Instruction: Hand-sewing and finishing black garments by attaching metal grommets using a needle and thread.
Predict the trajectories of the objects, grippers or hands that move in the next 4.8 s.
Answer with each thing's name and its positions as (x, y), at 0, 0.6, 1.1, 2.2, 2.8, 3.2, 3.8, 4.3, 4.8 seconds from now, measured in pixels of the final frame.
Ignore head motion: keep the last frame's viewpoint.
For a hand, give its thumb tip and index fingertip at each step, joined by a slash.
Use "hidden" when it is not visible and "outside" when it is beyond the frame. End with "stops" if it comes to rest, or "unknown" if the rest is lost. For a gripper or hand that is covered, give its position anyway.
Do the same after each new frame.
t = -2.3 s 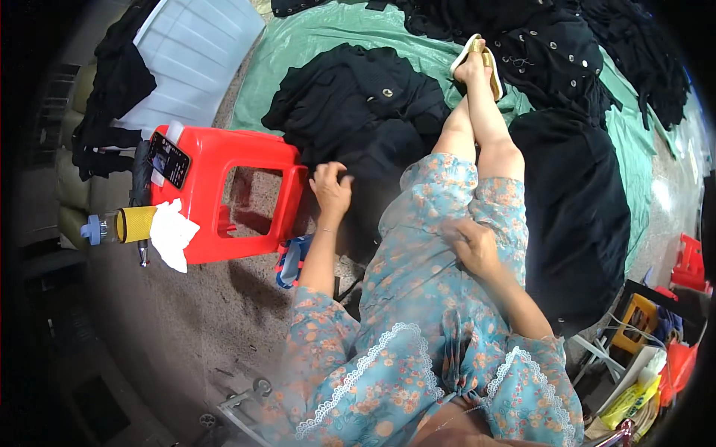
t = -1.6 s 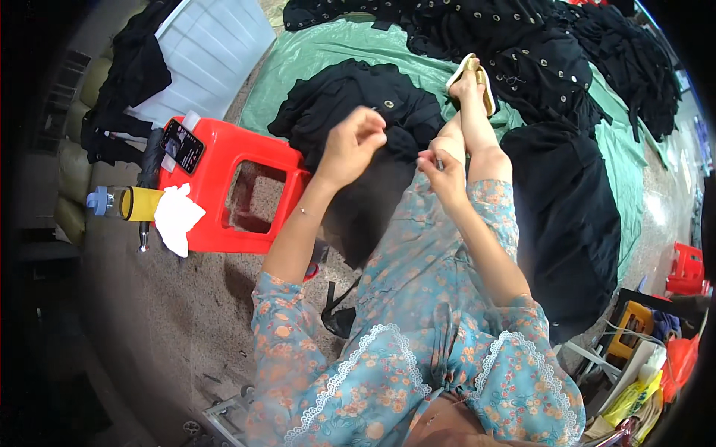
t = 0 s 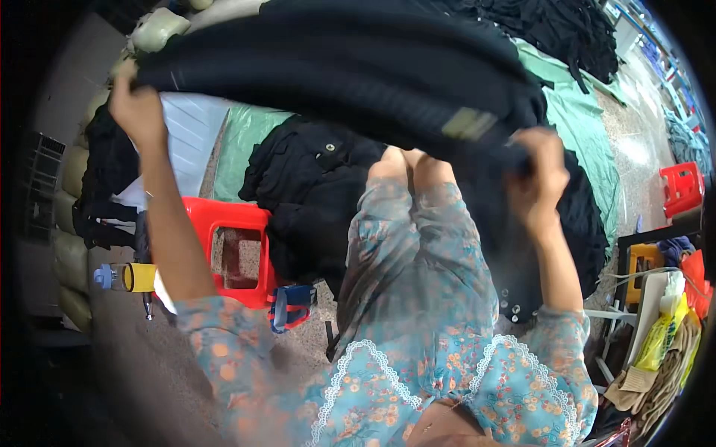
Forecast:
black buttoned cardigan: (369, 78) (372, 195) (368, 205) (369, 209) (368, 209) (370, 208) (375, 202) stops
small metal thread snips: hidden (457, 235) (424, 273) (375, 263) (347, 277) (346, 272) (407, 233) (398, 245) (391, 252)
left hand: (138, 83)/(138, 68) (362, 244)/(357, 226) (360, 262)/(354, 252) (344, 275)/(342, 275) (340, 273)/(341, 277) (338, 269)/(341, 274) (389, 273)/(388, 255) (380, 279)/(376, 268) (365, 272)/(366, 268)
right hand: (513, 160)/(512, 141) (450, 237)/(447, 224) (441, 273)/(438, 266) (369, 270)/(370, 265) (359, 281)/(359, 275) (356, 277)/(358, 272) (409, 234)/(412, 231) (398, 246)/(402, 243) (391, 253)/(395, 248)

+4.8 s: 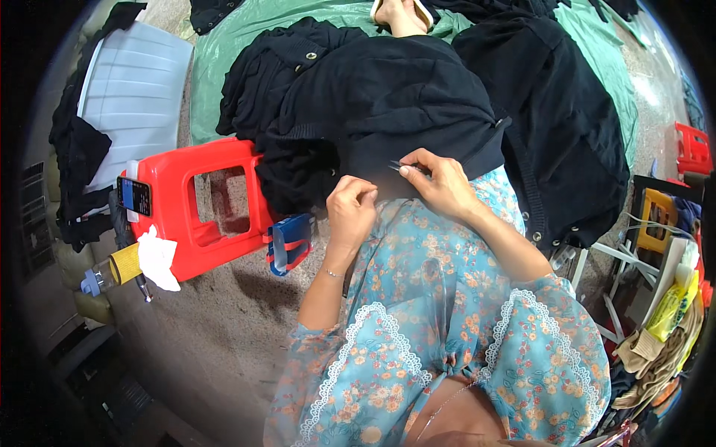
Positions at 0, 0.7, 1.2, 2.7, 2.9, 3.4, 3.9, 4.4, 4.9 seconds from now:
small metal thread snips: (403, 168) (378, 188) (398, 180) (479, 202) (473, 179) (393, 147) (385, 160) (362, 182) (368, 160)
left hand: (372, 191)/(373, 187) (366, 180)/(363, 183) (357, 175)/(362, 179) (294, 179)/(296, 171) (321, 189)/(323, 180) (373, 187)/(364, 173) (359, 183)/(356, 180) (347, 174)/(348, 179) (342, 170)/(345, 177)
right hand: (403, 169)/(407, 163) (384, 193)/(395, 187) (399, 178)/(402, 175) (481, 201)/(478, 192) (467, 183)/(465, 174) (379, 157)/(388, 165) (373, 166)/(380, 167) (369, 190)/(379, 183) (380, 165)/(385, 159)

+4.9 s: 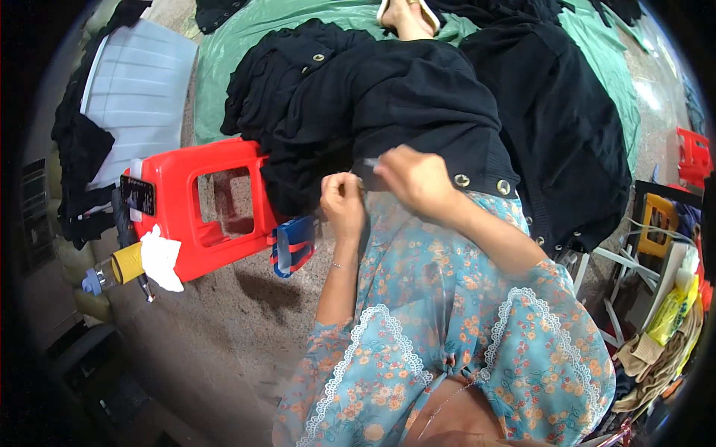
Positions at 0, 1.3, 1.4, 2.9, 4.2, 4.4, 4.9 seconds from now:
black buttoned cardigan: (399, 114) (407, 110) (407, 110) (404, 115) (399, 109) (396, 112) (385, 100)
small metal thread snips: (374, 164) (457, 134) (456, 133) (416, 173) (475, 115) (442, 130) (402, 145)
left hand: (347, 174)/(349, 181) (421, 177)/(411, 163) (430, 180)/(417, 158) (387, 184)/(390, 183) (371, 177)/(376, 167) (323, 178)/(330, 167) (384, 176)/(385, 149)
right hand: (385, 169)/(390, 164) (454, 144)/(450, 148) (461, 136)/(455, 143) (418, 179)/(421, 171) (479, 119)/(473, 125) (448, 131)/(442, 137) (410, 147)/(405, 156)

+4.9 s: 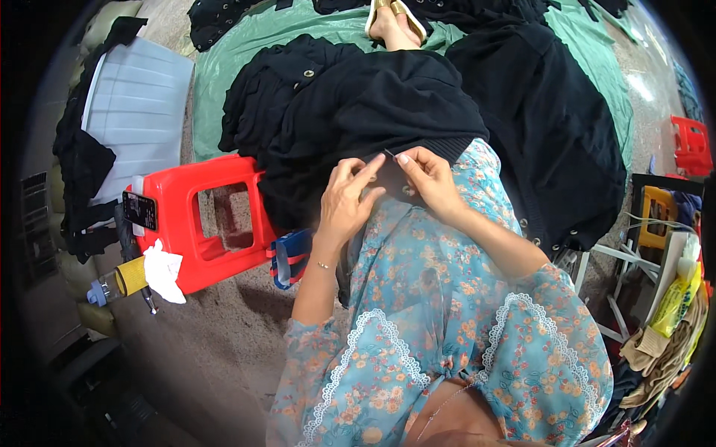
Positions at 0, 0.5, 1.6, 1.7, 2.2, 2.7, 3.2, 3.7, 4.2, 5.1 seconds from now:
black buttoned cardigan: (375, 112) (377, 117) (378, 117) (378, 117) (381, 119) stops
small metal thread snips: (394, 155) (381, 169) (363, 190) (362, 189) (427, 124) (415, 156) (399, 171) (383, 184) (391, 191) (427, 170)
left hand: (377, 186)/(377, 160) (367, 200)/(366, 182) (351, 182)/(352, 185) (350, 182)/(350, 185) (330, 176)/(326, 172) (403, 209)/(398, 193) (395, 209)/(392, 193) (378, 200)/(378, 197) (376, 186)/(374, 188) (376, 184)/(376, 187)
right hand: (401, 157)/(397, 166) (386, 170)/(386, 179) (373, 198)/(381, 193) (379, 199)/(377, 191) (432, 128)/(426, 137) (423, 157)/(419, 165) (405, 174)/(404, 178) (391, 185)/(395, 190) (400, 200)/(408, 192) (424, 167)/(428, 168)

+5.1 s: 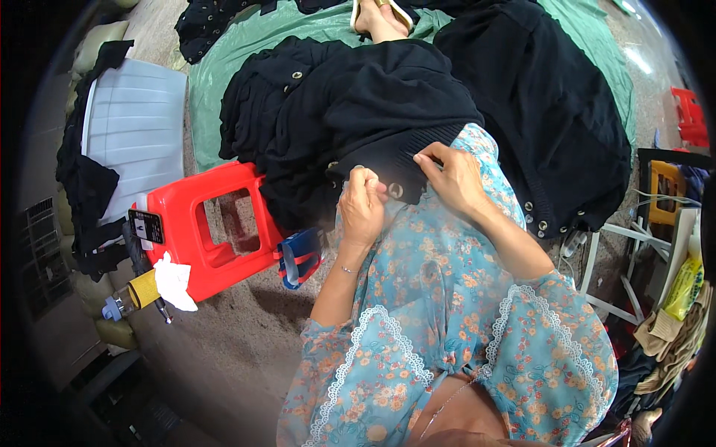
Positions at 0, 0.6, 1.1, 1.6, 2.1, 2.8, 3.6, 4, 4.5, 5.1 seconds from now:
black buttoned cardigan: (377, 112) (379, 108) (381, 109) (380, 109) (381, 108) (380, 109) (365, 110) (390, 107) (373, 93) (448, 11)
small metal thread snips: (423, 160) (406, 174) (396, 178) (391, 191) (387, 192) (383, 193) (387, 180) (595, 140) (463, 114) hidden
left hand: (373, 178)/(373, 181) (400, 191)/(394, 179) (387, 198)/(380, 194) (376, 190)/(374, 190) (377, 191)/(374, 192) (372, 189)/(370, 191) (309, 192)/(309, 194) (322, 193)/(322, 195) (328, 156)/(324, 138) outside
right hand: (418, 157)/(423, 157) (410, 171)/(414, 170) (399, 178)/(406, 180) (401, 198)/(405, 184) (402, 201)/(400, 191) (393, 202)/(404, 197) (383, 181)/(389, 152) (592, 146)/(595, 126) (478, 120)/(457, 95) unknown

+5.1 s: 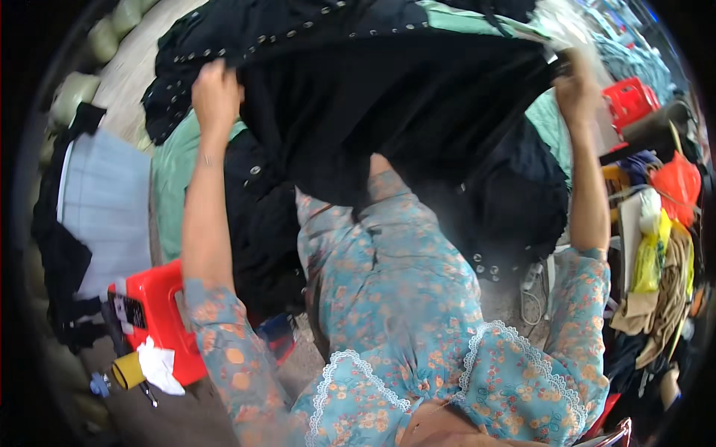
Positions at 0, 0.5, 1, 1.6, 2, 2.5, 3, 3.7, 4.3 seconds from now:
black buttoned cardigan: (386, 101) (518, 94) (477, 169) stops
black buttoned cardigan: hidden hidden (258, 235) (259, 229) (251, 232) (303, 279) (293, 297) (318, 276) (366, 248)
small metal thread snips: (553, 58) hidden hidden (385, 244) (386, 233) (389, 217) (368, 323) (491, 165) hidden
left hand: (234, 68)/(229, 67) (440, 9)/(450, 7) (363, 147)/(362, 132) (273, 224)/(266, 215) (273, 234)/(272, 241) (427, 285)/(412, 280) (268, 255)/(271, 258) (276, 267)/(279, 269) (296, 267)/(287, 263)
right hand: (571, 75)/(571, 53) (646, 249)/(651, 238) (485, 279)/(483, 277) (394, 243)/(384, 231) (383, 230)/(377, 220) (371, 241)/(371, 226) (374, 327)/(351, 322) (454, 169)/(464, 172) (603, 144)/(592, 139)

